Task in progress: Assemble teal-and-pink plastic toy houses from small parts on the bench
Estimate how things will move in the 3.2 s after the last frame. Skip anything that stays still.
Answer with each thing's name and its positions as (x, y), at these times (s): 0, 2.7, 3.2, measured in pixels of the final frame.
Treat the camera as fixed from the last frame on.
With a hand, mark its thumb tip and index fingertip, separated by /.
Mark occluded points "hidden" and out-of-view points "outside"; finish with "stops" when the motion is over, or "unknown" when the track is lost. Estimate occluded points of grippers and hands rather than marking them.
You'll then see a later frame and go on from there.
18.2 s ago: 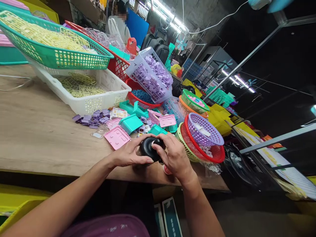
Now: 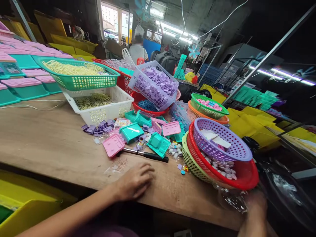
teal toy house shell: (131, 132) (147, 172) (147, 170)
teal toy house divider insert: (159, 144) (156, 172) (154, 170)
left hand: (146, 179)/(153, 177) (140, 195)/(145, 145) (142, 192)/(146, 147)
right hand: (244, 184)/(255, 196) (136, 201)/(168, 158) (140, 196)/(164, 158)

